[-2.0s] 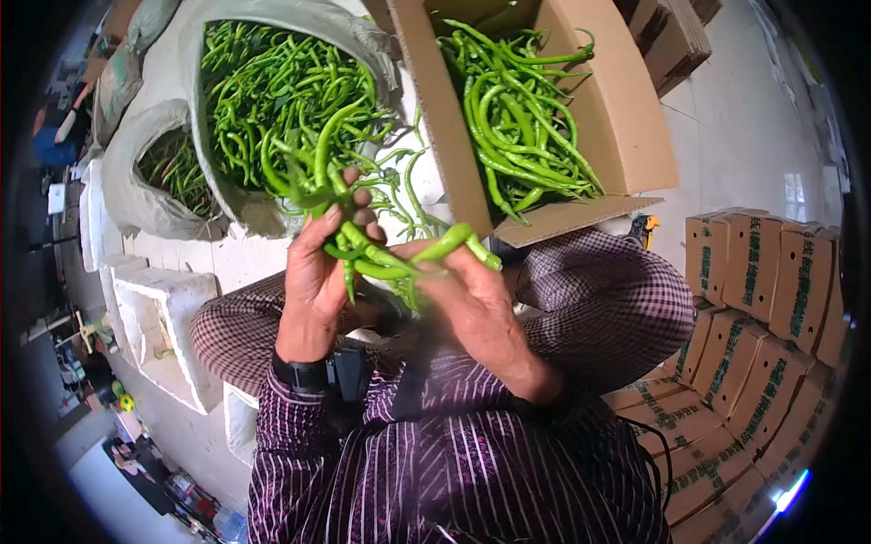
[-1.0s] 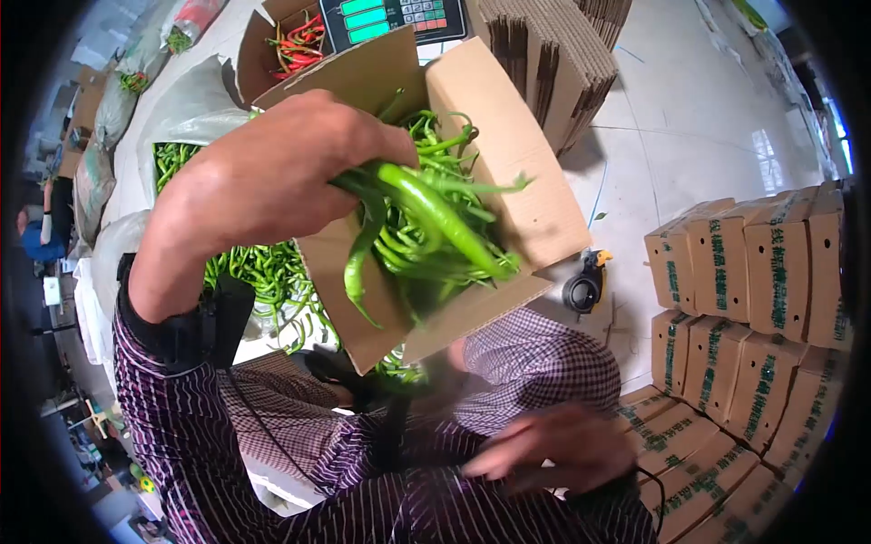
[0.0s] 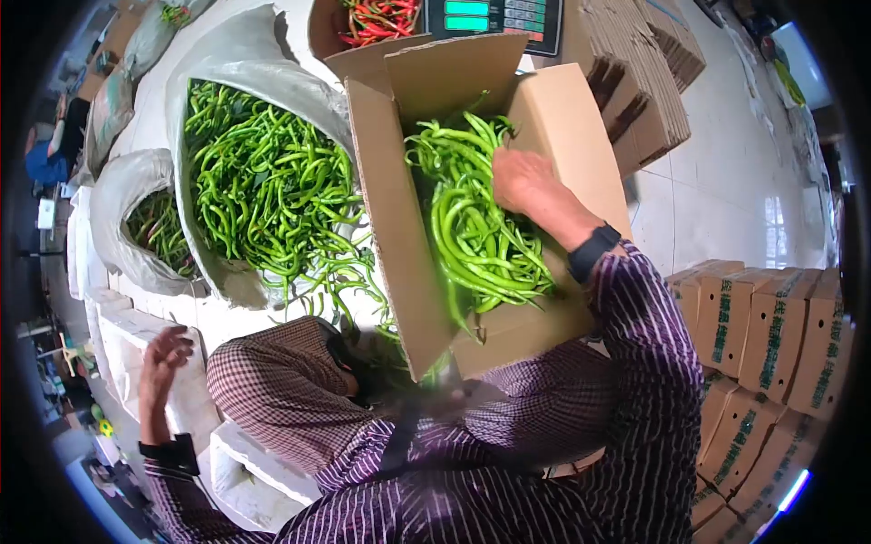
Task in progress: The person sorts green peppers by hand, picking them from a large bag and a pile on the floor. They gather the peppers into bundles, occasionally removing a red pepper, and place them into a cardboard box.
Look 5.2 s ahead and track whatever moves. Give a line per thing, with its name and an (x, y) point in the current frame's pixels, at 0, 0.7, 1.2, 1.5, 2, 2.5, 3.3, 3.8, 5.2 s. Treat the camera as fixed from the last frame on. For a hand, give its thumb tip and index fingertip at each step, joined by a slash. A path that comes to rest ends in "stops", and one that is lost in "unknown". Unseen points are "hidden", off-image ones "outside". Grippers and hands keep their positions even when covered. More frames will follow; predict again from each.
thin green pepper: hidden hidden hidden hidden hidden (378, 289) (411, 284) (408, 273) (323, 264)
left hand: (183, 351)/(184, 332) (261, 306)/(258, 293) (297, 305)/(297, 296) (322, 290)/(321, 272) (332, 273)/(336, 264) (319, 310)/(322, 306) (348, 321)/(343, 304) (348, 335)/(353, 331) (304, 287)/(307, 280)
right hand: (491, 183)/(507, 164) (419, 343)/(417, 309) (379, 309)/(386, 291) (383, 288)/(390, 276) (377, 290)/(375, 278) (369, 296)/(379, 295) (402, 293)/(409, 290) (393, 285)/(394, 286) (317, 278)/(321, 276)

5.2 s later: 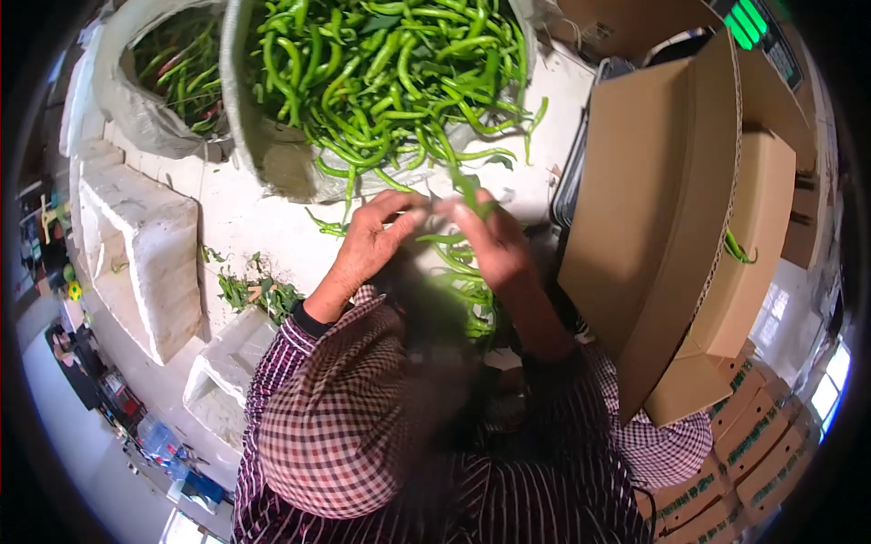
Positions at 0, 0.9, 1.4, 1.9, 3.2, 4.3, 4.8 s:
bunch of long green peppers: hidden (295, 69) (293, 45) (306, 51) (334, 67) (377, 120) (380, 162)
left hand: (420, 216)/(421, 202) (311, 146)/(297, 124) (302, 78)/(259, 32) (317, 67)/(267, 28) (320, 90)/(304, 62) (380, 173)/(373, 144) (375, 217)/(369, 178)
right hand: (456, 214)/(456, 209) (467, 263)/(469, 240) (394, 141)/(397, 133) (430, 112)/(429, 111) (418, 135)/(427, 113) (459, 101)/(448, 91) (423, 214)/(418, 177)

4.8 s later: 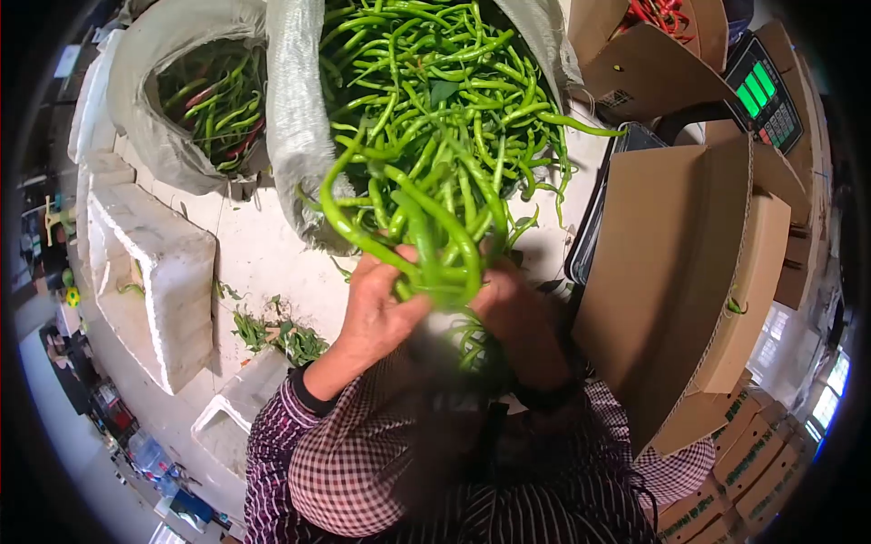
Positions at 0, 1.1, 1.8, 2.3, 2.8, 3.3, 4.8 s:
bunch of long green peppers: (425, 231) (441, 227) (413, 250) (323, 337) outside (518, 529) (534, 509)
long curved green pepper: hidden hidden hidden hidden (563, 470) (617, 466) (657, 490)
left hand: (430, 291)/(426, 257) (486, 263)/(425, 167) (414, 218)/(412, 159) (164, 329)/(242, 161) unknown
right hand: (460, 280)/(457, 245) (489, 178)/(463, 171) (476, 223)/(448, 194) (582, 284)/(568, 264) outside/(501, 492) (668, 493)/(667, 431) (665, 497)/(663, 479)

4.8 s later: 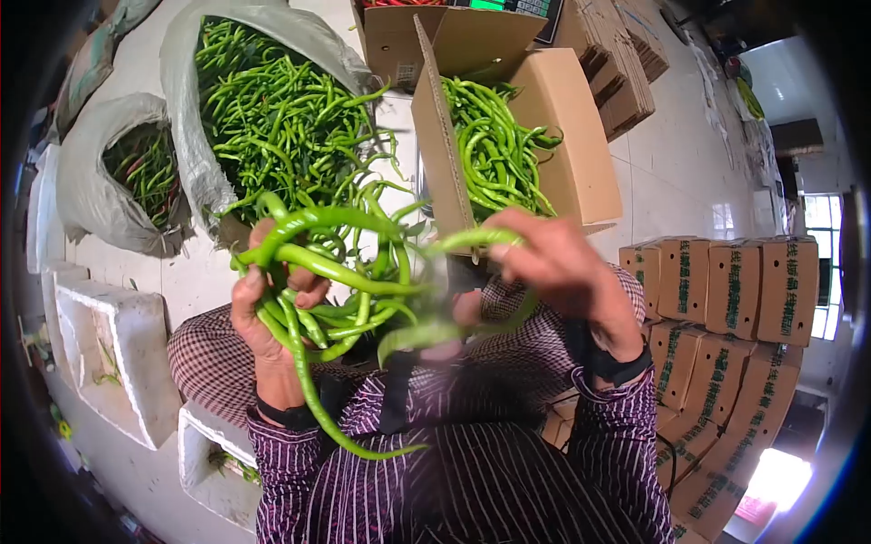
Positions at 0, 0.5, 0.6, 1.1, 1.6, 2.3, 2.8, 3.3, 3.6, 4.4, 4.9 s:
bunch of long green peppers: (327, 279) (344, 271) (340, 280) (329, 280) (335, 280) (337, 260) (325, 266) (230, 285) (236, 286) (229, 280) (253, 275)
long curved green pepper: (524, 279) (629, 194) (546, 175) hidden hidden hidden hidden hidden hidden hidden hidden
few hooked green peppers: hidden hidden hidden hidden (457, 156) (499, 143) (571, 133) (550, 143) stops
left hand: (254, 275)/(264, 234) (260, 273)/(274, 222) (290, 274)/(308, 223) (337, 271)/(342, 220) (343, 268)/(341, 226) (325, 248)/(323, 223) (310, 248)/(307, 223) (183, 277)/(182, 252) (192, 275)/(192, 251) (191, 272)/(192, 251) (213, 267)/(218, 239)
right hand: (503, 254)/(490, 243) (615, 166)/(606, 148) (590, 162)/(593, 126) (379, 258)/(354, 202) (432, 168)/(421, 144) (501, 143)/(490, 115) (576, 143)/(567, 123) (386, 296)/(374, 282) (391, 315)/(388, 311) (378, 283)/(364, 277) (401, 301)/(388, 289)

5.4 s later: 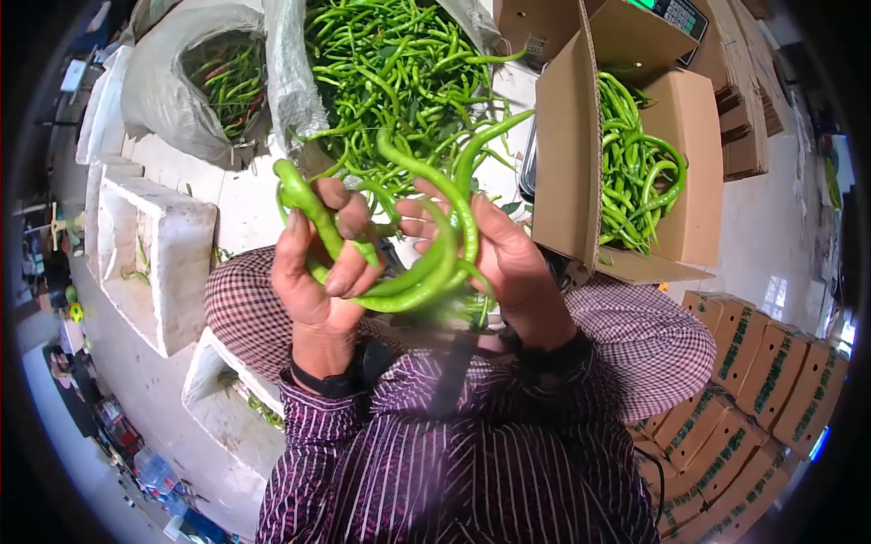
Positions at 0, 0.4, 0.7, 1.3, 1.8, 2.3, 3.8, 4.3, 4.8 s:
bunch of long green peppers: (395, 245) (395, 233) (443, 214) (501, 189) (458, 217) (457, 258) (492, 260) (477, 242) (453, 305)
left hand: (285, 215)/(332, 189) (279, 194)/(307, 174) (292, 208)/(331, 187) (384, 194)/(395, 190) (419, 274)/(422, 247) (317, 241)/(358, 224) (338, 227)/(352, 214) (484, 283)/(472, 259) (457, 338)/(454, 301)
right hand: (481, 189)/(423, 184) (489, 214)/(432, 182) (496, 197)/(472, 175) (558, 178)/(532, 162) (430, 263)/(444, 215) (478, 224)/(458, 217) (540, 236)/(503, 234) (508, 204)/(477, 194) (521, 202)/(507, 182)

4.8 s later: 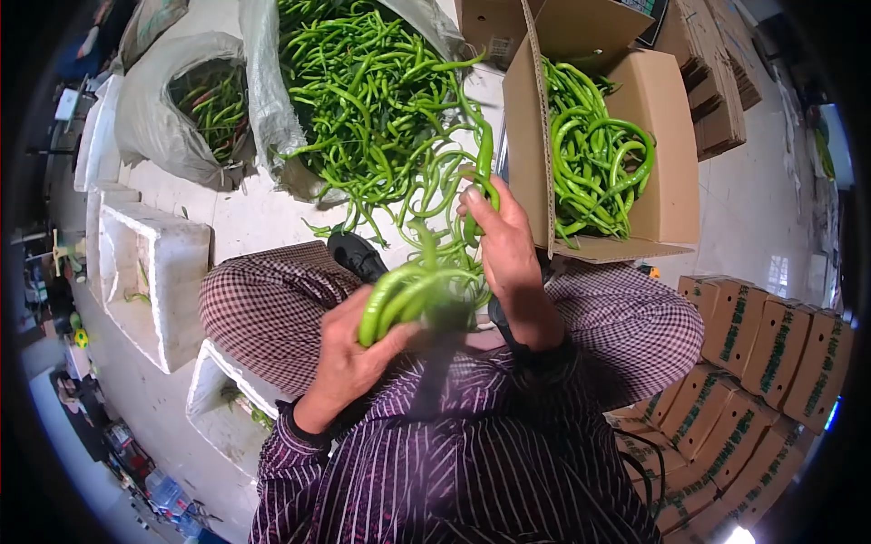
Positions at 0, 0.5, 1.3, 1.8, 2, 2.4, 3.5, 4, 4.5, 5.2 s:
bunch of long green peppers: (408, 292) (422, 218) (380, 248) (431, 253) (443, 267) (666, 209) (582, 84) stops
long green pepper: hidden hidden hidden hidden hidden hidden hidden (600, 91) (627, 129) (657, 146)
left hand: (414, 323)/(410, 288) (444, 246)/(434, 217) (400, 273)/(405, 251) (455, 291)/(450, 266) (459, 319)/(458, 287) (475, 308)/(454, 192) (342, 191)/(343, 189) (340, 205)/(341, 203) unknown
right hand: (471, 192)/(460, 176) (454, 213)/(428, 202) (558, 216)/(530, 215) (520, 201)/(511, 177) (489, 303)/(500, 223) (688, 240)/(689, 174) (593, 126)/(596, 109) (589, 112)/(610, 108) (630, 155)/(643, 147) (656, 154)/(657, 138)

